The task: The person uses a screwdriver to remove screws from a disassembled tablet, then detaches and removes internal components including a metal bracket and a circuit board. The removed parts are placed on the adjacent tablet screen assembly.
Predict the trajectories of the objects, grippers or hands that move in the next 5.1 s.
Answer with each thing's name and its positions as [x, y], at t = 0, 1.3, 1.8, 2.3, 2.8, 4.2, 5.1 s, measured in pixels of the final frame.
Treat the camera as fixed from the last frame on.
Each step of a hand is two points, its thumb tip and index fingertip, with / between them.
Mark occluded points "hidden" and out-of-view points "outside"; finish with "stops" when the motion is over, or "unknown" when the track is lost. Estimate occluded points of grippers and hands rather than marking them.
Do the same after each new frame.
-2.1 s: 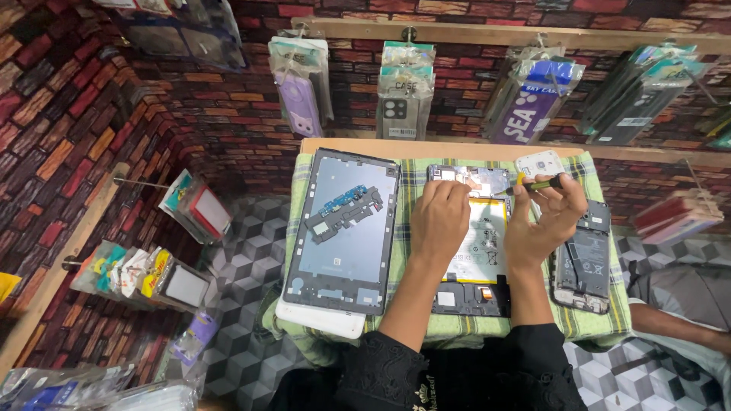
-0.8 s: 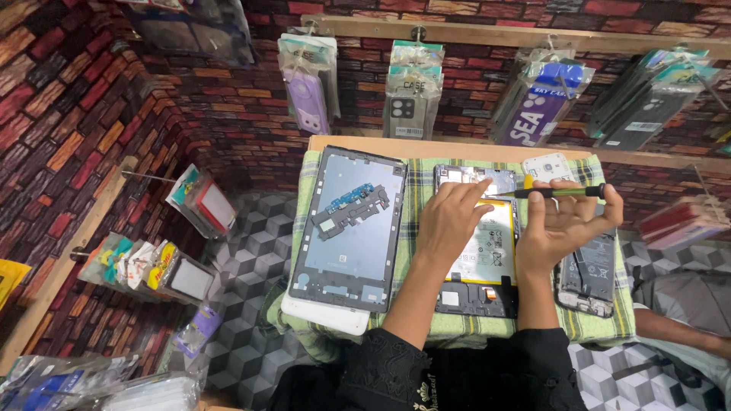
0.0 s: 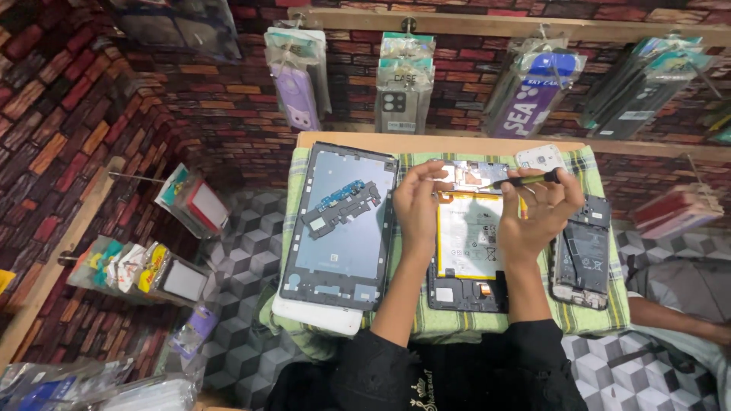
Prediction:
black and green screwdriver: [525, 179] [513, 179] [506, 166] [520, 175] [516, 180] [534, 183] [531, 174]
left hand: [429, 178]/[441, 166] [454, 178]/[463, 174] [460, 180]/[466, 178] [462, 180]/[469, 179] [463, 180]/[470, 178] [474, 177]/[473, 177] [394, 237]/[397, 237]
right hand: [505, 182]/[554, 174] [501, 184]/[541, 168] [497, 173]/[532, 153] [514, 177]/[556, 162] [520, 185]/[552, 174] [531, 192]/[587, 181] [525, 182]/[575, 166]

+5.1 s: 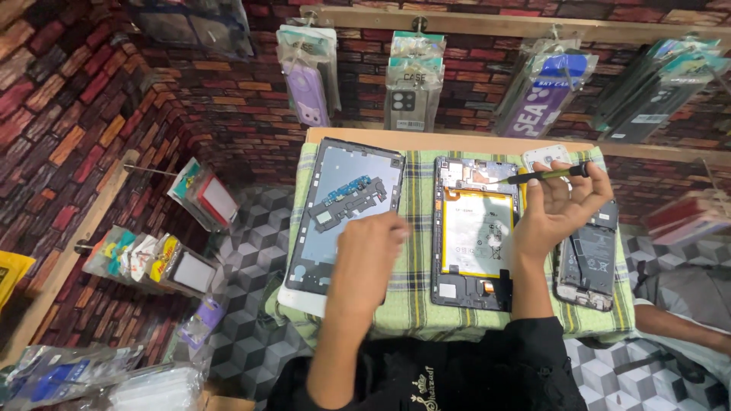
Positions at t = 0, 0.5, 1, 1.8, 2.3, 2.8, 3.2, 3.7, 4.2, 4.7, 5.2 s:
black and green screwdriver: [539, 176] [538, 173] [549, 176] [558, 175] [549, 175] [552, 174] [547, 175] [550, 169] [553, 168] [554, 156] [567, 161]
grey tablet back cover: [347, 220] [347, 220] [347, 219] [346, 218] [339, 206] [335, 198] stops
left hand: [399, 235]/[403, 235] [355, 249]/[378, 235] [357, 259]/[389, 225] [398, 286]/[389, 232] [365, 263]/[324, 207] [357, 249]/[315, 193] [487, 229]/[496, 198] [466, 182]/[464, 162] [469, 182]/[466, 163] [476, 184]/[468, 162] [475, 182]/[469, 163]
right hand: [533, 183]/[584, 169] [532, 183]/[581, 167] [543, 184]/[595, 175] [550, 184]/[604, 179] [542, 182]/[590, 174] [545, 181]/[597, 175] [543, 179]/[578, 176] [551, 176]/[584, 166] [553, 174]/[584, 168] [547, 152]/[582, 142] [565, 168]/[611, 152]

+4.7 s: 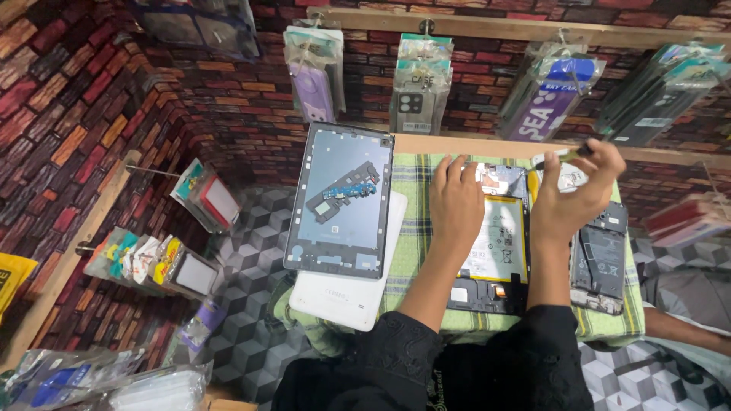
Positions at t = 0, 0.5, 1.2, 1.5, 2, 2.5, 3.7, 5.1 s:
black and green screwdriver: [560, 159] [572, 164] [571, 169] [568, 168] [568, 168] [567, 165] [538, 165] [519, 160]
left hand: [480, 186]/[472, 165] [480, 184]/[474, 165] [480, 186]/[474, 166] [480, 186]/[474, 166] [478, 186]/[473, 167] [476, 185]/[472, 167] [482, 179]/[482, 177] [467, 175]/[468, 164]
right hand: [552, 155]/[589, 146] [570, 171]/[616, 156] [569, 177]/[611, 161] [569, 184]/[607, 166] [567, 180]/[615, 153] [557, 167]/[608, 155] [534, 170]/[587, 157] [514, 161]/[553, 147]

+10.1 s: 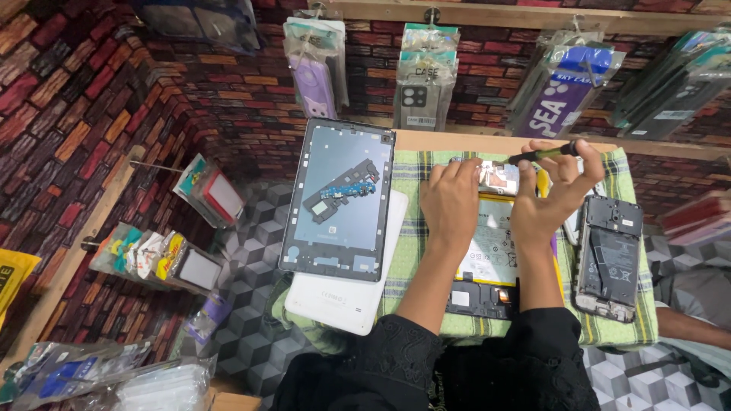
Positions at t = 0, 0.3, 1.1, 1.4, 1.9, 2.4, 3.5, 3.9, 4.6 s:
black and green screwdriver: [536, 155] [531, 154] [538, 157] [564, 160] [547, 159] [531, 157] [502, 163] [489, 167] [491, 164]
left hand: [477, 172]/[477, 163] [478, 172]/[476, 161] [479, 175]/[482, 162] [477, 173]/[478, 166] [362, 223]/[367, 209] [352, 224]/[362, 212] [334, 232]/[294, 207] [333, 235]/[301, 209] [448, 173]/[456, 141]
right hand: [524, 160]/[572, 146] [521, 158]/[568, 142] [521, 161]/[585, 148] [548, 164]/[625, 163] [532, 163]/[595, 155] [518, 164]/[574, 148] [490, 170]/[538, 148] [477, 172]/[518, 149] [479, 172]/[517, 146]

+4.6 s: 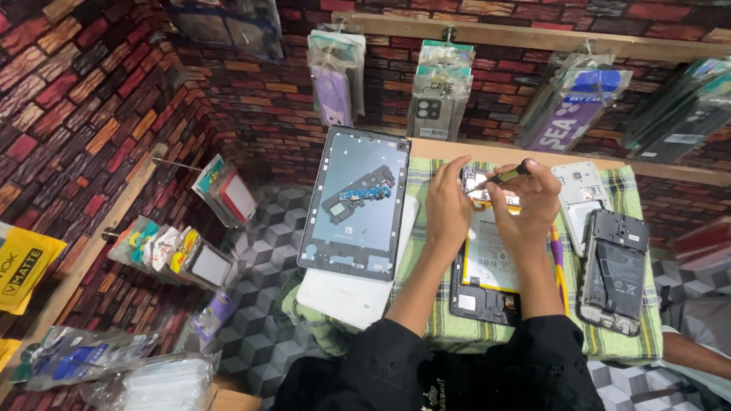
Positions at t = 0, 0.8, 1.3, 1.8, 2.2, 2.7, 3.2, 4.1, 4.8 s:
black and green screwdriver: [500, 178] [498, 181] [489, 167] [493, 177] [490, 177] [492, 180] [492, 178] [499, 178] [498, 178]
left hand: [458, 185]/[467, 154] [447, 191]/[460, 165] [447, 194]/[457, 172] [444, 190]/[455, 167] [444, 192]/[455, 168] [440, 194]/[456, 174] stops
right hand: [489, 185]/[527, 161] [491, 187]/[526, 164] [487, 171]/[515, 140] [490, 182]/[523, 164] [487, 182]/[518, 162] [495, 185]/[524, 158] [488, 179]/[524, 161] [499, 182]/[532, 161] [489, 180]/[529, 158]

